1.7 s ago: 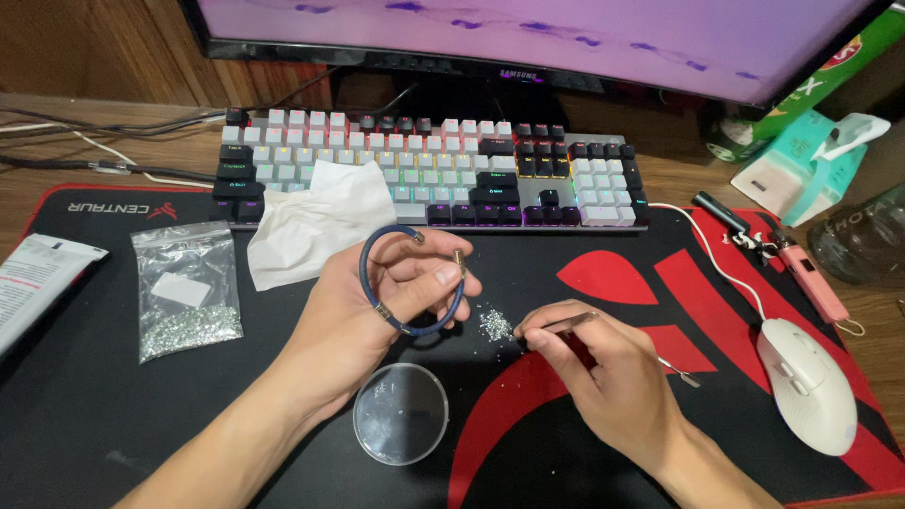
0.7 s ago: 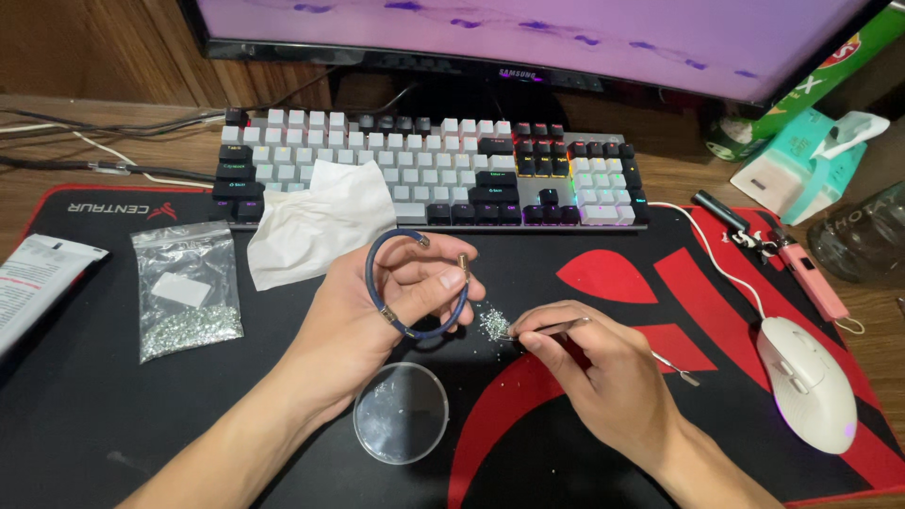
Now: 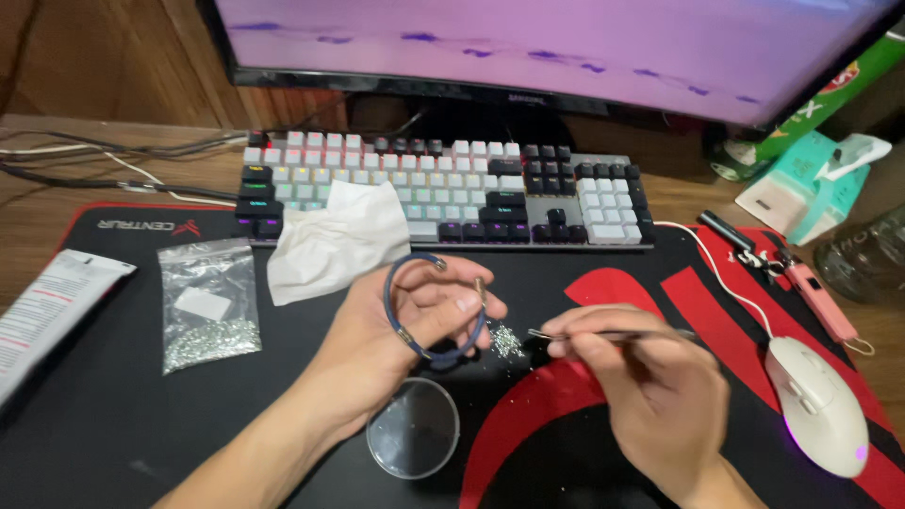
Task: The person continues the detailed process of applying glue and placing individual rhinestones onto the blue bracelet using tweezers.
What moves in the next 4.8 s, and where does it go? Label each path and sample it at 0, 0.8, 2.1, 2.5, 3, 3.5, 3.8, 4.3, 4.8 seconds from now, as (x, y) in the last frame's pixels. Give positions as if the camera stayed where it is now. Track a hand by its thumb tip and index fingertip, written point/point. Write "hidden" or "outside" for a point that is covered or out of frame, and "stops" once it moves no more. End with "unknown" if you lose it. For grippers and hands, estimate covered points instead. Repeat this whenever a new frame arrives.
blue cord bracelet with metal clasp: (433, 307) (393, 270) (402, 275) stops
metal tweezers: (611, 335) (435, 393) (424, 392) (426, 389) (429, 389) (442, 382) (433, 384) (422, 391) (422, 392)
left hand: (476, 300)/(488, 283) (431, 253)/(449, 238) (437, 255)/(459, 245) stops
right hand: (584, 322)/(560, 361) (415, 404)/(408, 393) (407, 399)/(405, 397) (407, 399)/(405, 399) (408, 400)/(408, 404) (420, 393)/(410, 401) (413, 392)/(404, 396) (403, 401)/(396, 398) (402, 401)/(396, 401)

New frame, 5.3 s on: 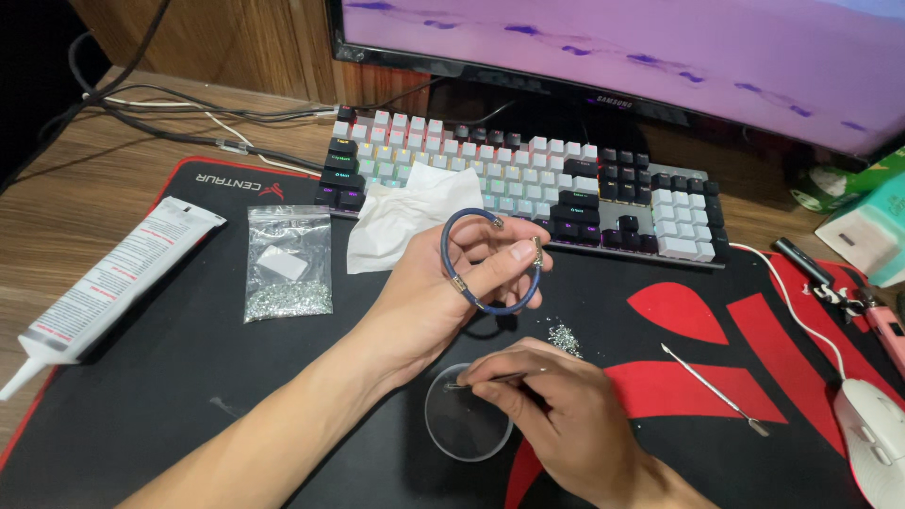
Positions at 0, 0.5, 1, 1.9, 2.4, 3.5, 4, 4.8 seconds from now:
blue cord bracelet with metal clasp: (491, 260) (487, 258) (516, 304) (530, 331) (525, 333) stops
metal tweezers: (499, 378) (622, 313) (648, 313) (703, 405) (689, 399) (683, 400) (682, 402) (677, 406)
left hand: (532, 248)/(544, 242) (534, 243)/(547, 236) (573, 293)/(587, 285) (571, 296)/(559, 301) (576, 297)/(565, 301) stops
right hand: (478, 384)/(468, 380) (624, 313)/(609, 315) (661, 305)/(646, 308) (650, 366)/(647, 361) (638, 362)/(641, 354) (634, 357)/(630, 352) stops

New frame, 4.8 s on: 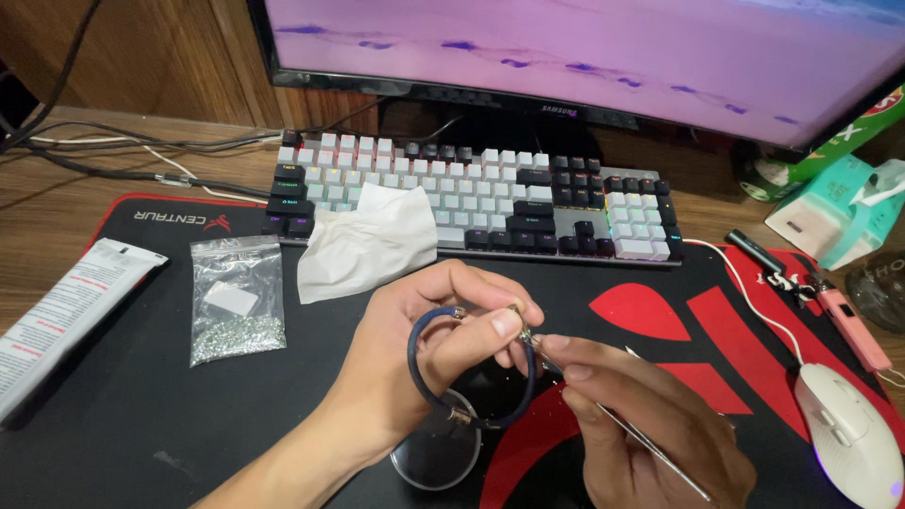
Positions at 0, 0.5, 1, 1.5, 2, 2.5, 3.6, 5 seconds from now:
blue cord bracelet with metal clasp: (471, 365) (470, 362) (469, 360) (459, 351) (456, 356) (475, 385) (490, 394) (547, 392)
metal tweezers: (622, 423) (620, 420) (619, 420) (618, 430) (604, 394) (593, 366) (596, 354) (589, 348)
left hand: (518, 320)/(513, 322) (521, 319)/(515, 317) (532, 340)/(515, 318) (519, 326)/(509, 311) (520, 339)/(521, 288) (535, 358)/(543, 319) (543, 363)/(555, 328) (530, 345)/(561, 332)
right hand: (577, 375)/(575, 373) (573, 373)/(571, 367) (572, 372)/(563, 361) (562, 385)/(570, 369) (623, 380)/(591, 385) (548, 377)/(521, 411) (563, 374)/(546, 417) (563, 371)/(572, 425)

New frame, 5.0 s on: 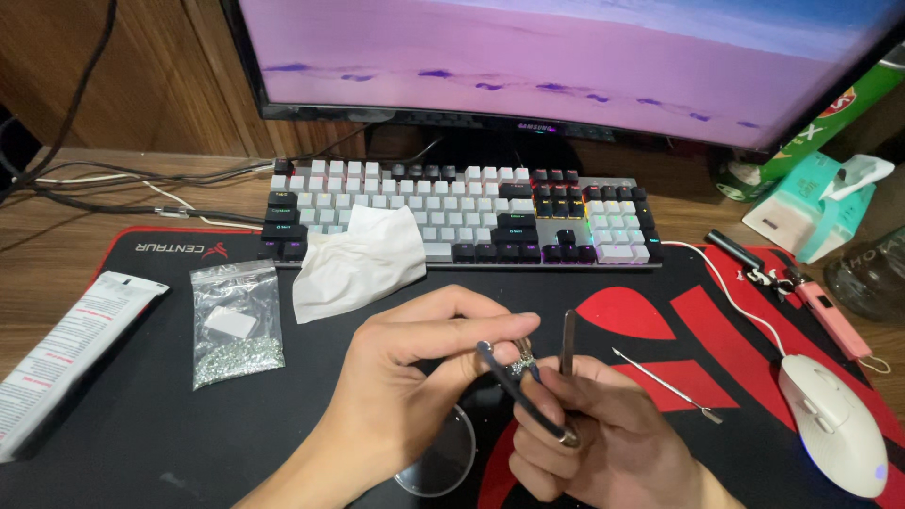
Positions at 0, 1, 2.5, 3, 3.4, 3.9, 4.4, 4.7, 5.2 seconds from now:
blue cord bracelet with metal clasp: (527, 390) (527, 376) (483, 394) (465, 404) (465, 407) (485, 420) (483, 410) (481, 407) (472, 404)
metal tweezers: (567, 346) (567, 349) (579, 369) (578, 383) (583, 388) (597, 377) (597, 370) (593, 374) (576, 380)
left hand: (509, 347)/(535, 332) (512, 354)/(530, 325) (518, 365)/(538, 328) (519, 378)/(531, 348) (523, 378)/(539, 349) (522, 391)/(535, 316) (464, 296)/(484, 276) (489, 333)/(504, 300) (517, 370)/(520, 349)
right hand: (543, 370)/(555, 421) (541, 375)/(534, 421) (540, 387)/(523, 422) (531, 407)/(507, 433) (535, 411)/(508, 438) (554, 404)/(538, 445) (551, 387)/(541, 427) (546, 389)/(532, 433) (534, 391)/(515, 428)

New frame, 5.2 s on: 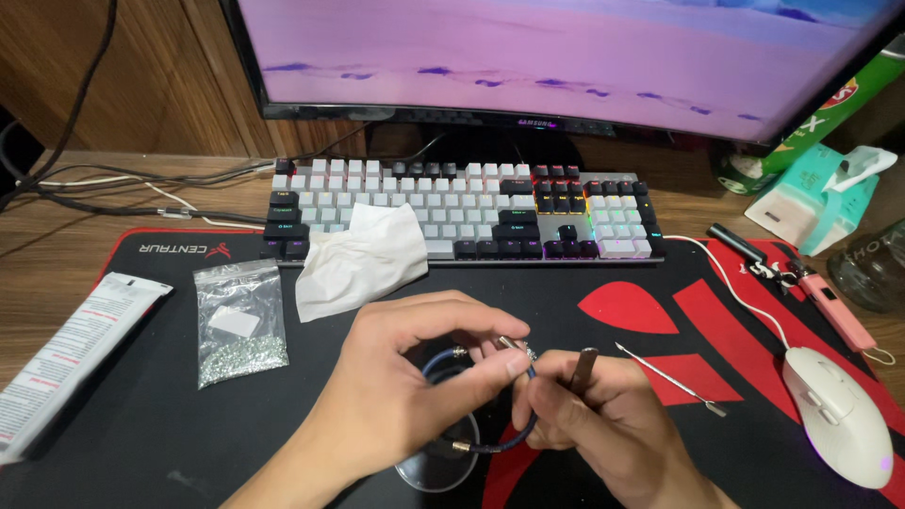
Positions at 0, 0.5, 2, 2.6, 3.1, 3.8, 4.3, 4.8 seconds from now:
blue cord bracelet with metal clasp: (478, 397) (487, 388) (522, 402) (535, 391) (556, 349) (539, 296) (531, 302) (544, 290)
metal tweezers: (581, 373) (593, 354) (591, 349) (586, 344) (577, 325) (620, 318) (613, 315) (632, 324)
left hand: (523, 363)/(525, 341) (522, 357)/(536, 314) (533, 366)/(541, 332) (526, 362)/(545, 329) (514, 338)/(530, 333) (513, 327)/(517, 325) (512, 326)/(511, 326) (510, 324)/(513, 314)
right hand: (539, 384)/(520, 421) (553, 364)/(540, 411) (558, 376)/(563, 433) (558, 367)/(576, 421) (563, 350)/(579, 401) (568, 333)/(548, 346) (561, 325)/(606, 385) (569, 334)/(561, 345)

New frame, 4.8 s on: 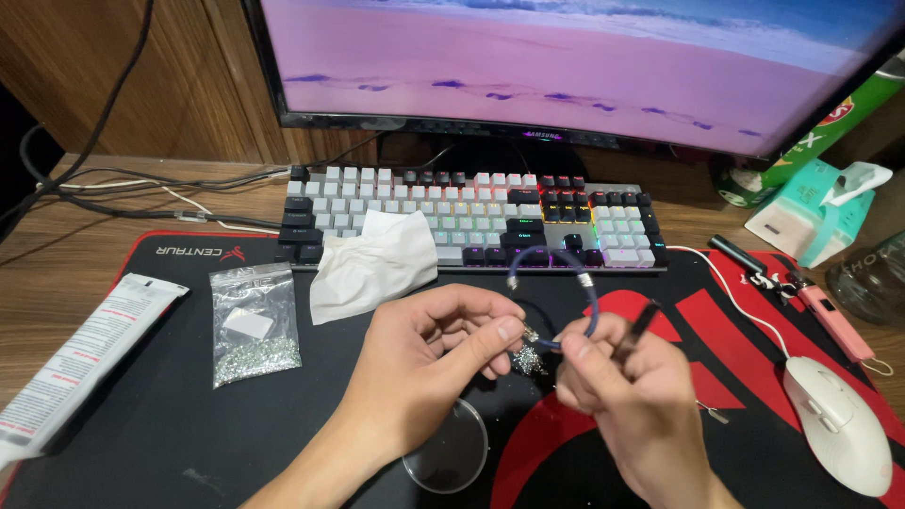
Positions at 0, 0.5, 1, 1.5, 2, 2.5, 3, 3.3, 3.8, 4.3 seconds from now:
blue cord bracelet with metal clasp: (552, 297) (548, 343) (562, 336) (554, 344) (426, 237) (445, 250) (450, 252) (462, 260) (460, 258) (451, 255)
metal tweezers: (636, 331) (587, 445) (588, 445) (579, 450) (621, 352) (620, 417) (597, 381) (583, 377) (591, 383) (616, 371)
left hand: (519, 329)/(522, 320) (473, 330)/(520, 297) (538, 354)/(529, 311) (541, 357)/(526, 310) (432, 262)/(404, 216) (448, 271)/(429, 233) (454, 278)/(439, 238) (463, 282)/(453, 245) (467, 284)/(451, 247) (456, 282)/(434, 242)
right hand: (574, 340)/(567, 351) (540, 375)/(567, 366) (551, 374)/(573, 378) (546, 372)/(576, 381) (604, 351)/(545, 345) (590, 419)/(570, 404) (570, 386)/(560, 378) (557, 380)/(546, 380) (571, 386)/(558, 392) (594, 373)/(588, 383)

